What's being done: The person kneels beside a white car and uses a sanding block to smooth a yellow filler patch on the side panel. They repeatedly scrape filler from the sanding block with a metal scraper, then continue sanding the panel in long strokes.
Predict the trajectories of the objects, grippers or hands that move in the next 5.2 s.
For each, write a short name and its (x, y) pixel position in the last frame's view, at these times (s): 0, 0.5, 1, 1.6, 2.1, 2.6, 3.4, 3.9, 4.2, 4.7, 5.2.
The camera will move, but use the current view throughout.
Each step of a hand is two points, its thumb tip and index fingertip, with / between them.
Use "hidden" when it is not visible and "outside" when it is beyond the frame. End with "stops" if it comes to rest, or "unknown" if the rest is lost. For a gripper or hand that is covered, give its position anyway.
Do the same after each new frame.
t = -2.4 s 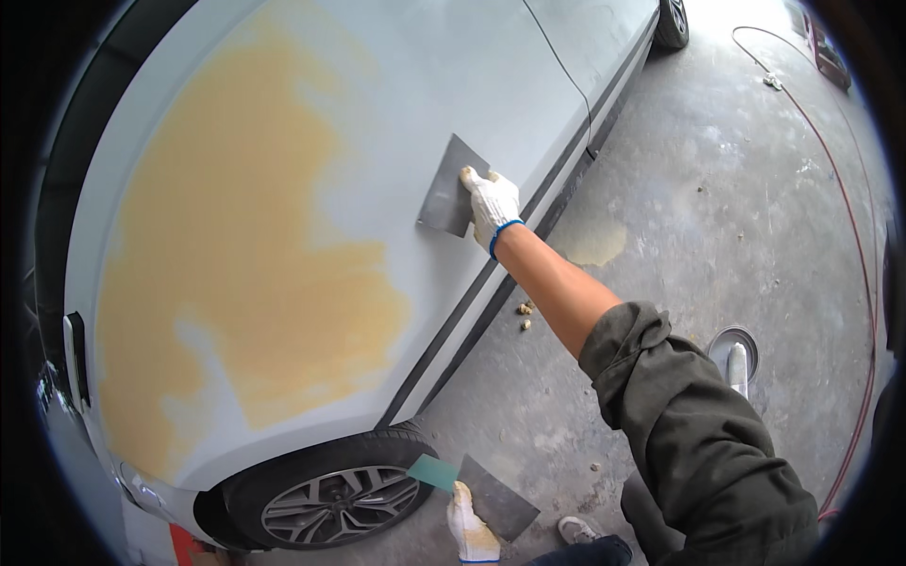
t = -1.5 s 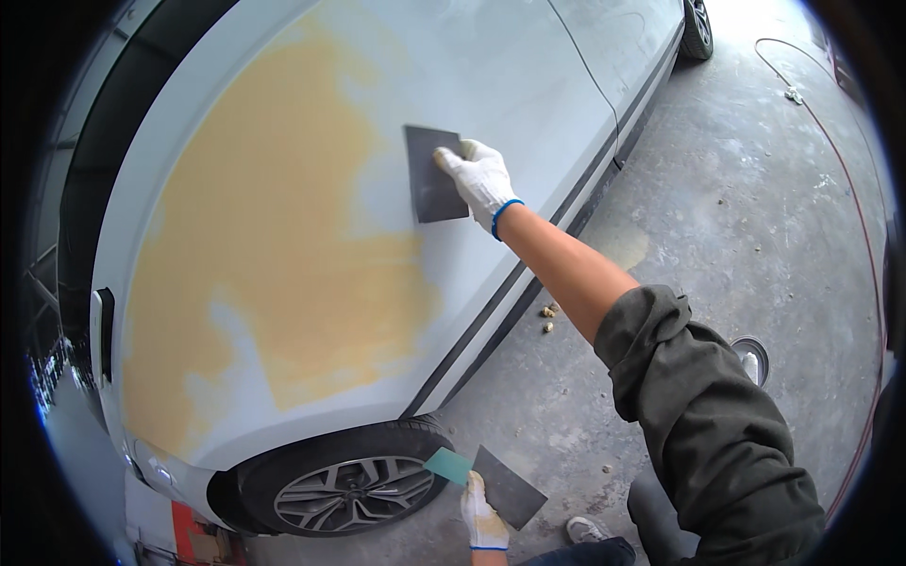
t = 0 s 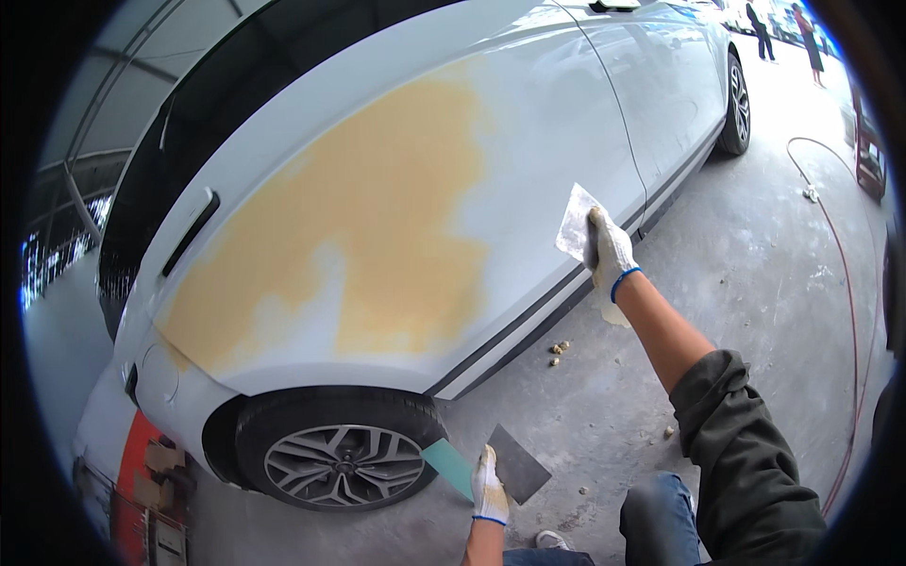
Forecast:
gray metal scraper blade: (578, 225) (590, 264) (491, 145) (356, 144) (360, 139) (356, 141) (333, 159) (347, 142) (342, 144) (307, 171) (312, 170)
dark metal scraper blade: (518, 464) (485, 491) (475, 480) (457, 452) (444, 449) (447, 455) (450, 457) (449, 459) (448, 459) (447, 457) (446, 465)
green plastic spreader: (449, 466) (476, 454) (427, 445) (415, 438) (405, 432) (410, 437) (409, 438) (410, 438) (409, 439) (409, 437) (427, 438)
left hand: (484, 447)/(499, 447) (451, 466)/(471, 457) (439, 468)/(456, 457) (419, 441)/(434, 434) (409, 431)/(424, 423) (411, 441)/(426, 429) (408, 449)/(425, 437) (407, 452)/(422, 440) (407, 450)/(422, 438) (405, 451)/(420, 438) (404, 460)/(419, 447)
right hand: (592, 208)/(583, 215) (606, 240)/(604, 248) (486, 121)/(487, 127) (350, 118)/(361, 126) (353, 115)/(363, 126) (346, 120)/(358, 132) (331, 131)/(344, 138) (336, 124)/(350, 133) (332, 122)/(345, 131) (302, 144)/(318, 152) (299, 148)/(314, 157)

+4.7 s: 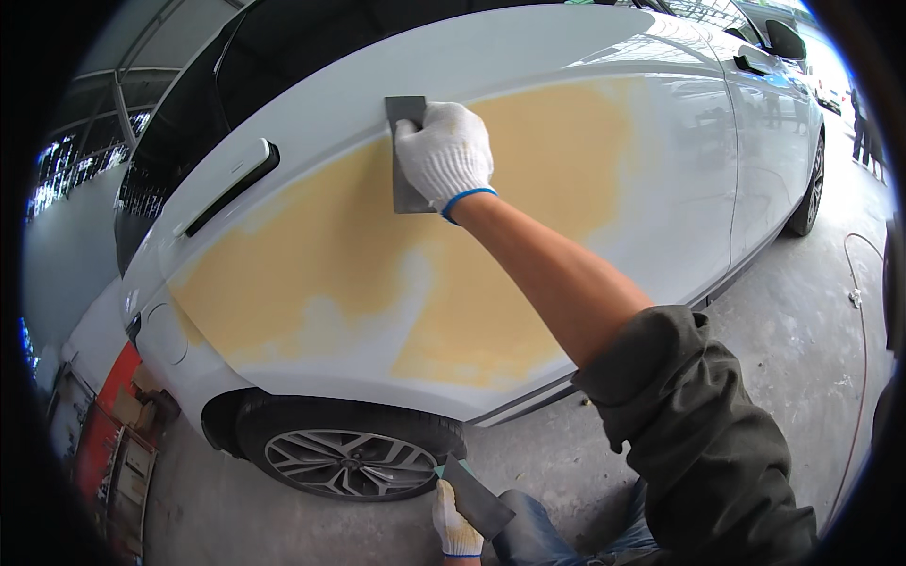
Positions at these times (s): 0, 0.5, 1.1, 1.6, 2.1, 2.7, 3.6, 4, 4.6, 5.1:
gray metal scraper blade: (408, 154) (414, 154) (564, 117) (557, 114) (527, 120) (514, 120) (604, 86) (608, 82) (602, 88) (595, 89)
green plastic spreader: (442, 470) (460, 473) (472, 484) (481, 480) (483, 480) (493, 476) (504, 484) (507, 484) stops
left hand: (435, 484)/(453, 471) (430, 491)/(448, 479) (434, 492)/(456, 477) (434, 485)/(462, 471) (439, 484)/(463, 471) (450, 472)/(475, 460) (446, 480)/(464, 468) (449, 482)/(471, 470) (442, 488)/(460, 472) (451, 489)/(464, 474)
right hand: (410, 118)/(426, 133) (405, 122)/(420, 138) (568, 90)/(570, 108) (561, 93)/(565, 113) (540, 93)/(543, 107) (531, 90)/(534, 108) (632, 83)/(621, 94) (632, 84)/(624, 98) (626, 83)/(621, 98) (620, 85)/(611, 97)

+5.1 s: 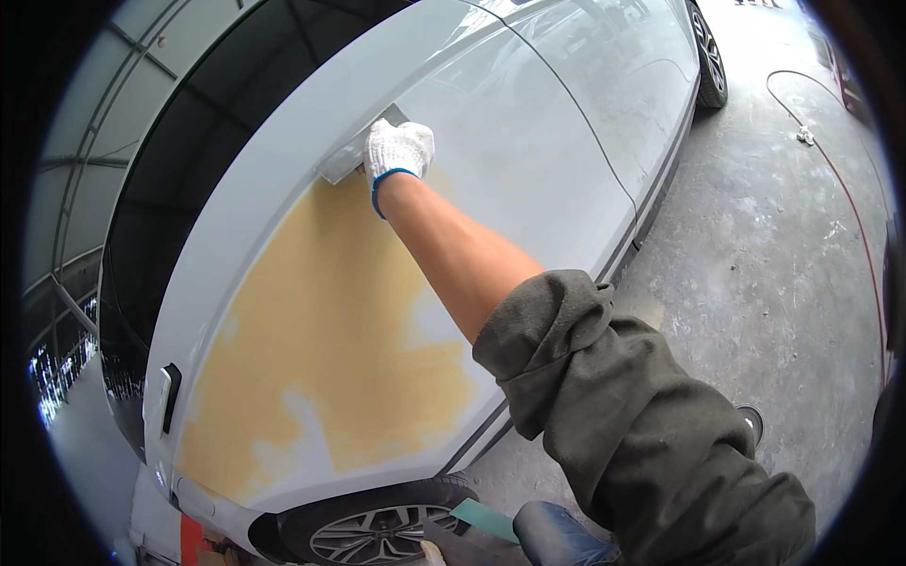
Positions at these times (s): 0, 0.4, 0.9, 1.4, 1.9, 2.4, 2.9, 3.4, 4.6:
gray metal scraper blade: (360, 147) (359, 148) (354, 146) (355, 142) (352, 146) (360, 135) (391, 139) (343, 183) (325, 207)
dark metal scraper blade: (453, 543) (450, 545) (449, 550) (453, 545) (456, 542) (449, 546) (457, 542) (476, 537) (473, 541)
left hand: (424, 540)/(439, 522) (418, 543)/(436, 525) (419, 549)/(433, 531) (424, 541)/(439, 523) (425, 538)/(440, 519) (420, 546)/(433, 526) (427, 538)/(444, 520) (439, 532)/(457, 517) (437, 538)/(457, 521)
right hand: (382, 124)/(382, 141) (375, 123)/(383, 145) (375, 120)/(380, 141) (380, 122)/(382, 136) (381, 124)/(382, 139) (379, 113)/(382, 133) (410, 112)/(414, 134) (356, 151)/(366, 171) (325, 179)/(343, 201)

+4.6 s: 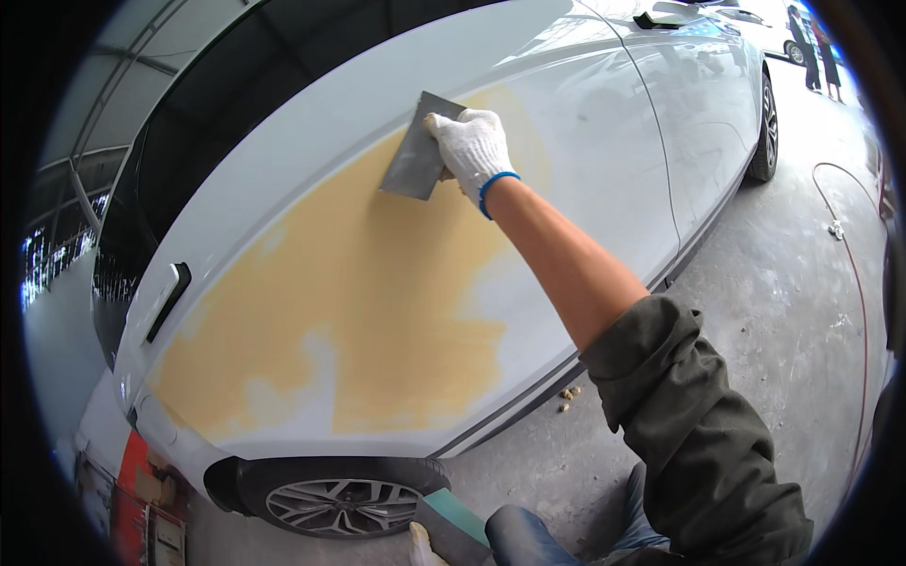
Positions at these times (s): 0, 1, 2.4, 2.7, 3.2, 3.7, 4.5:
gray metal scraper blade: (420, 147) (264, 271) (563, 461) (591, 473) outside hidden hidden
dark metal scraper blade: (452, 533) outside (532, 485) (553, 500) (617, 541) hidden hidden
green plastic spreader: (457, 514) (434, 529) (436, 525) hidden hidden hidden hidden
left hand: (416, 524)/(438, 510) (397, 561)/(413, 543) (499, 463)/(515, 463) (534, 469)/(548, 469) (617, 472)/(637, 472) unknown
right hand: (431, 120)/(442, 148) (257, 239)/(284, 251) (576, 476)/(558, 459) (592, 484)/(597, 473) (698, 510)/(686, 514) unknown

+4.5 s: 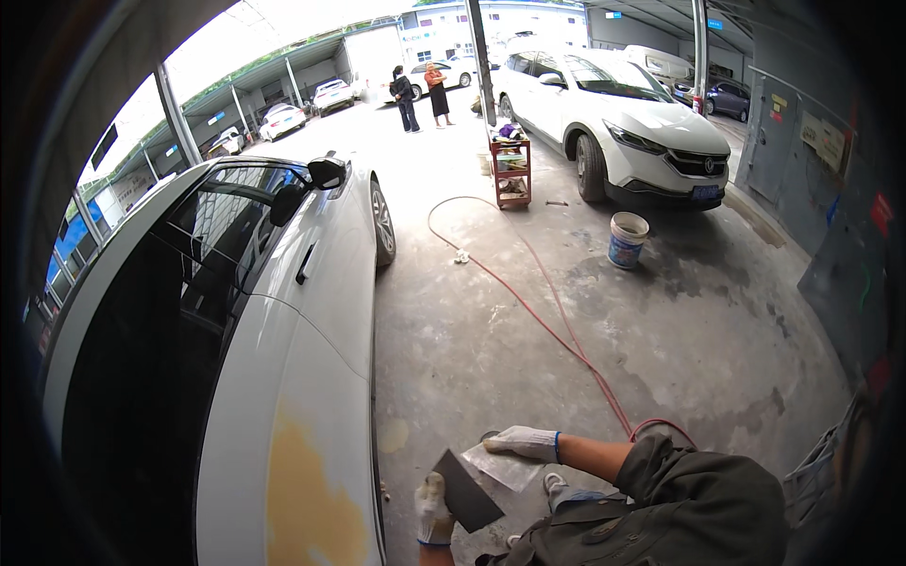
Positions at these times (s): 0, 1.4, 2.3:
gray metal scraper blade: (501, 464) (505, 240) (437, 182)
dark metal scraper blade: (467, 491) (530, 246) (451, 176)
left hand: (433, 472)/(453, 476) (520, 234)/(526, 242) (441, 170)/(446, 176)
right hand: (481, 447)/(481, 460) (504, 233)/(503, 243) (437, 177)/(438, 184)

